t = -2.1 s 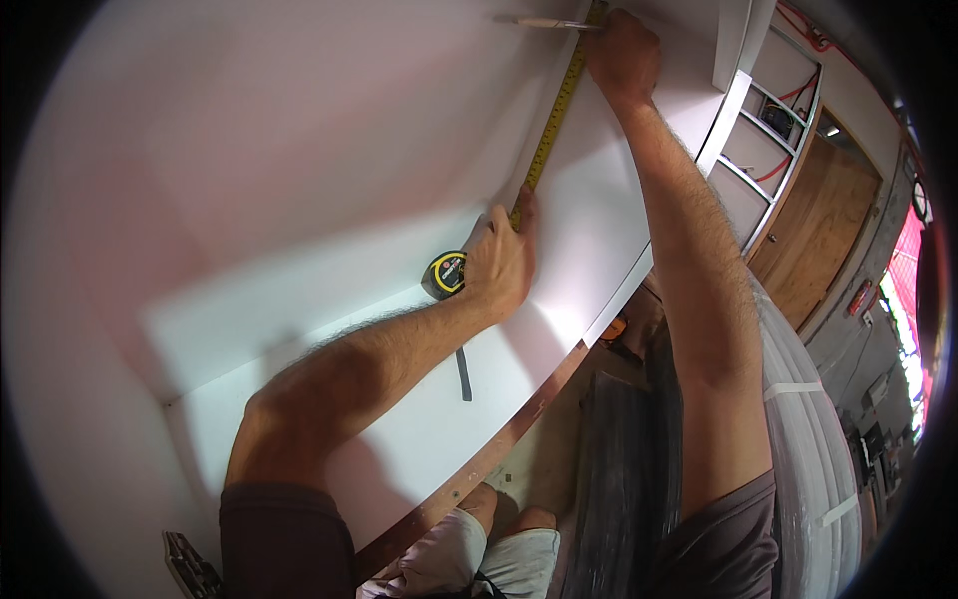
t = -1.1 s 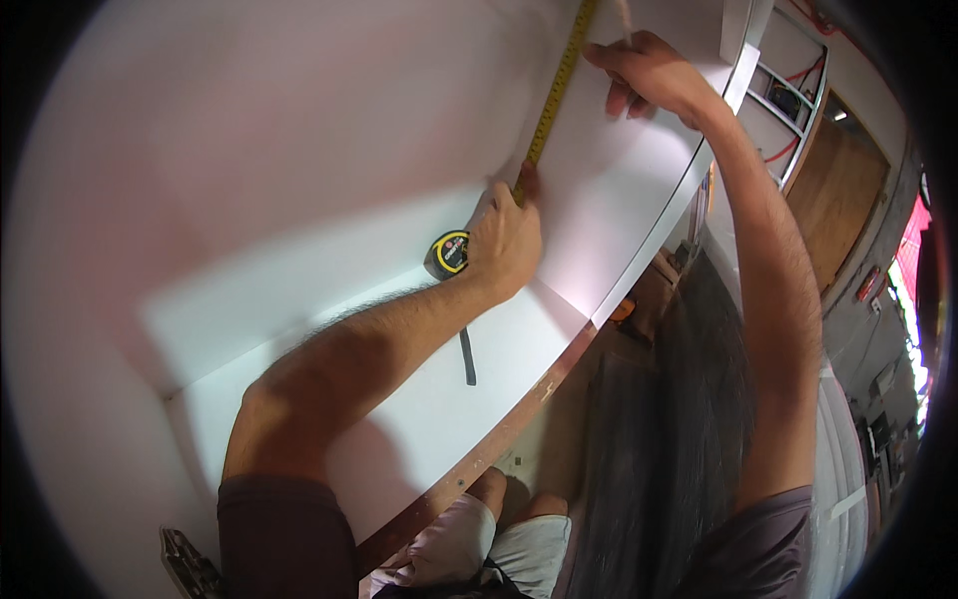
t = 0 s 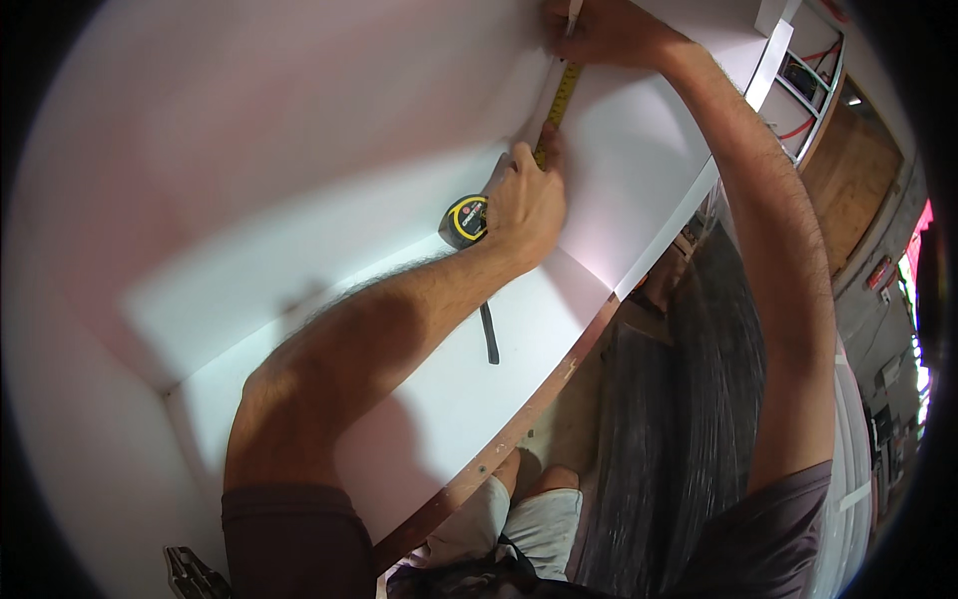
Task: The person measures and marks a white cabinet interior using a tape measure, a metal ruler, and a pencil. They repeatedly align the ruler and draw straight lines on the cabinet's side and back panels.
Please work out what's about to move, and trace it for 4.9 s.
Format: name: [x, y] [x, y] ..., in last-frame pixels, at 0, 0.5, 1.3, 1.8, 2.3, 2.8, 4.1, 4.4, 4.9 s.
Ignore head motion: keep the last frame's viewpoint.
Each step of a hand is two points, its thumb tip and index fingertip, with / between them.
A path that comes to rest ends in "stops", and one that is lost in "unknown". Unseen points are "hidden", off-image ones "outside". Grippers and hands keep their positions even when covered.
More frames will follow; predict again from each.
yellow and black tape measure: [467, 220] [465, 225] [466, 223] [466, 221] [467, 222] [467, 221] [513, 241] [697, 468] [661, 530]
white-capped marking pen: [573, 18] [562, 26] [581, 8] [549, 26] [549, 24] [550, 23] [677, 350] [720, 447] [669, 518]
left hand: [541, 182]/[539, 129] [541, 184]/[538, 132] [538, 187]/[537, 132] [539, 182]/[538, 129] [540, 180]/[537, 130] [543, 179]/[538, 128] [586, 206]/[596, 148] [737, 382]/[735, 299] [767, 353]/[764, 343]
right hand: [561, 48]/[574, 40] [551, 54]/[560, 41] [556, 38]/[562, 33] [551, 59]/[556, 49] [553, 47]/[555, 47] [552, 49]/[557, 46] [661, 359]/[649, 369] [646, 492]/[707, 416] [635, 535]/[649, 506]

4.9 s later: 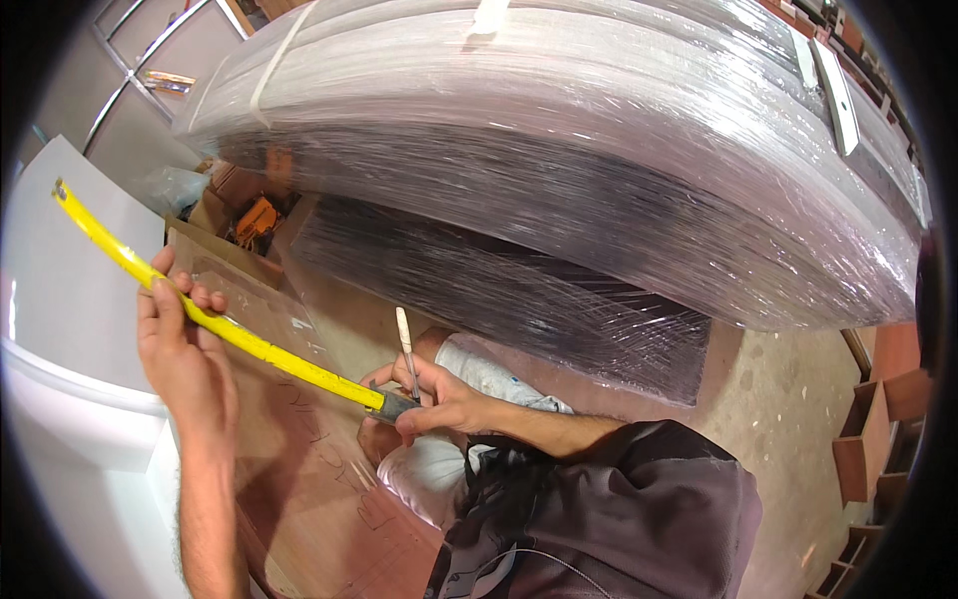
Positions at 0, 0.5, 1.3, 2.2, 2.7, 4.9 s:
yellow and black tape measure: [392, 406] [397, 418] [377, 453] [379, 388] [368, 380] [492, 405]
white-capped marking pen: [407, 352] [385, 386] [380, 401] [398, 337] [377, 327] hidden
left hand: [158, 286]/[171, 255] [208, 333]/[217, 338] [184, 317]/[224, 315] [306, 353]/[314, 352] [319, 358]/[303, 345] unknown
right hand: [402, 424]/[382, 383] [391, 443]/[393, 392] [381, 438]/[387, 436] [374, 368]/[395, 370] [353, 358]/[375, 364] unknown

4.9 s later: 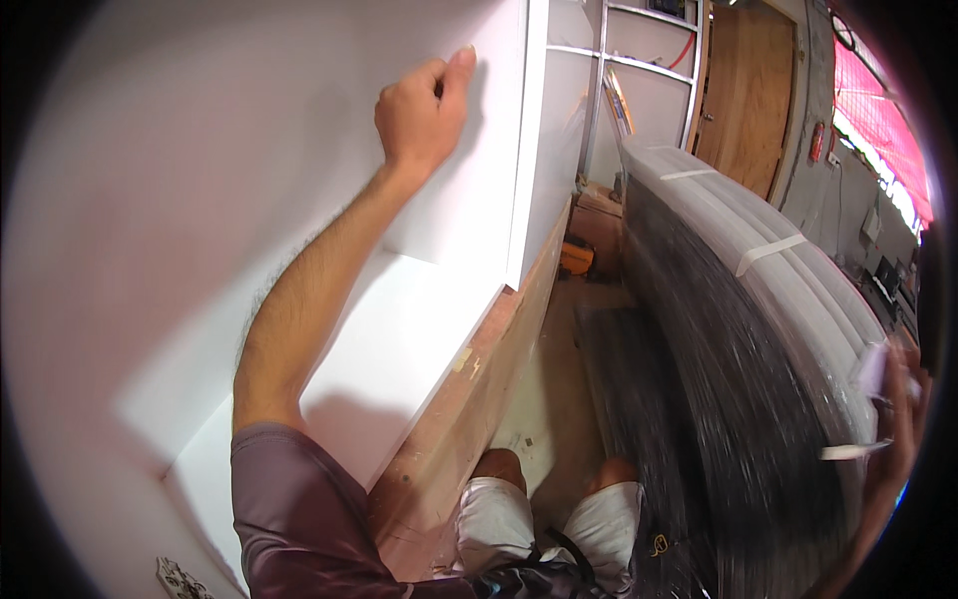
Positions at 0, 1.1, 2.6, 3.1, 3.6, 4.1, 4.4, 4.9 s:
white-capped marking pen: hidden [590, 252] [623, 408] [603, 485] [800, 463] [752, 176] [665, 142] [624, 142]
metal try-square ruler: hidden [491, 132] [587, 188] [633, 256] [697, 261] [569, 142] [514, 125] [484, 131]
left hand: [480, 69]/[454, 109] [456, 134]/[464, 162] [629, 306]/[613, 295] [618, 355]/[626, 358] [585, 308]/[580, 259] [479, 162]/[470, 105] [425, 177]/[392, 115] [399, 207]/[390, 155]

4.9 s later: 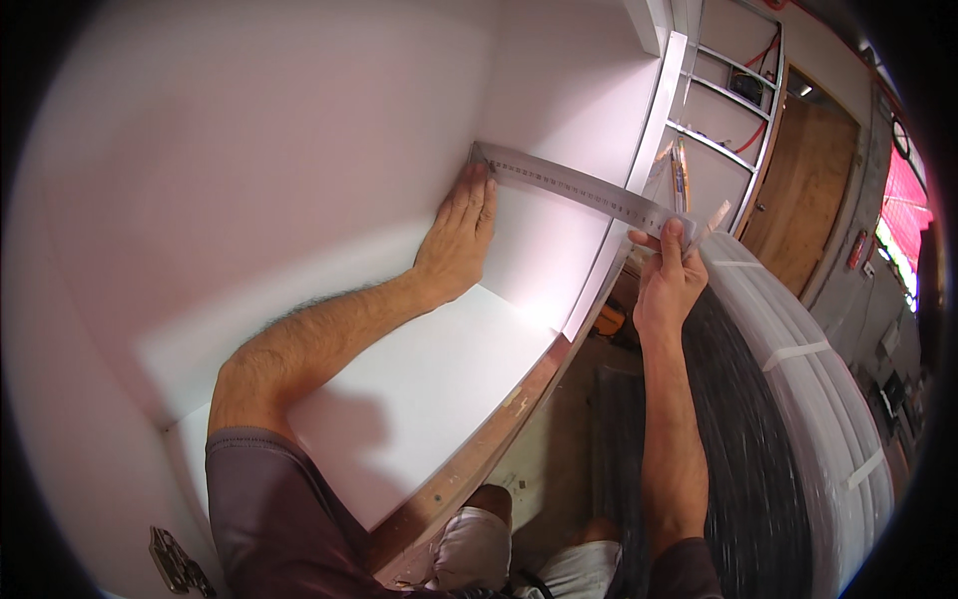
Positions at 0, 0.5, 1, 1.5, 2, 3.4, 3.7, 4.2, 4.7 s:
white-capped marking pen: [707, 231] [707, 242] [670, 241] [662, 233] [669, 241] stops
left hand: [481, 232]/[489, 180] [461, 218]/[492, 167] [465, 212]/[490, 167] [465, 210]/[492, 164] [465, 211]/[493, 168] [472, 213]/[504, 170] [470, 208]/[530, 171] [473, 205]/[550, 180] [475, 208]/[547, 180]
right hand: [673, 224]/[654, 224] [680, 222]/[656, 221] [638, 226]/[622, 232] [629, 221]/[616, 230] [634, 226]/[621, 234] [632, 218]/[619, 232] stops

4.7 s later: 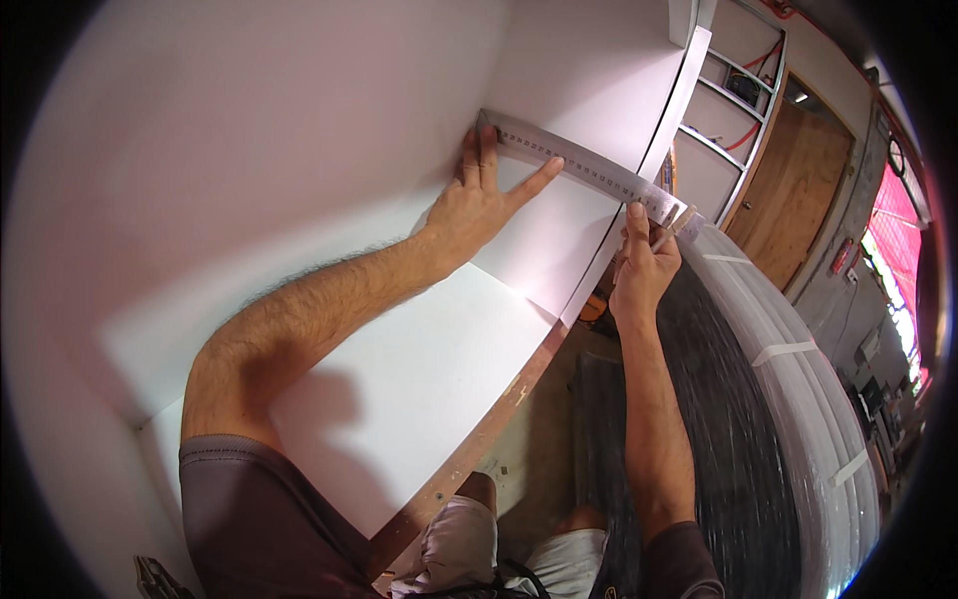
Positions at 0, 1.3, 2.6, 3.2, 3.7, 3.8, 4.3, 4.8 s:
white-capped marking pen: [672, 229] [664, 232] [680, 275] [716, 221] [701, 217] [701, 220] [695, 219] [685, 210]
right hand: [635, 206]/[629, 222] [633, 215]/[623, 222] [678, 228]/[633, 240] [678, 189]/[685, 176] [668, 195]/[673, 176] [669, 195]/[675, 177] [667, 197]/[675, 178] [656, 192]/[665, 177]

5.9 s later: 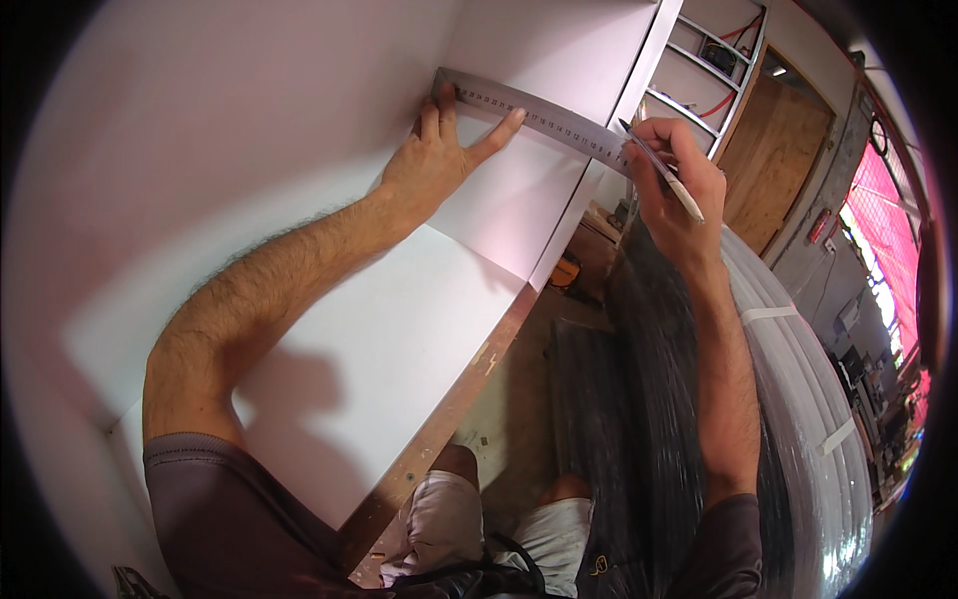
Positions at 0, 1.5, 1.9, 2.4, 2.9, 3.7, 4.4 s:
white-capped marking pen: [663, 169] [661, 132] [618, 85] [641, 98] [620, 90] hidden hidden
right hand: [635, 150]/[642, 136] [624, 132]/[630, 124] [590, 101]/[601, 102] [615, 113]/[620, 113] [596, 106]/[597, 99] [502, 67]/[503, 55] [454, 49]/[463, 44]

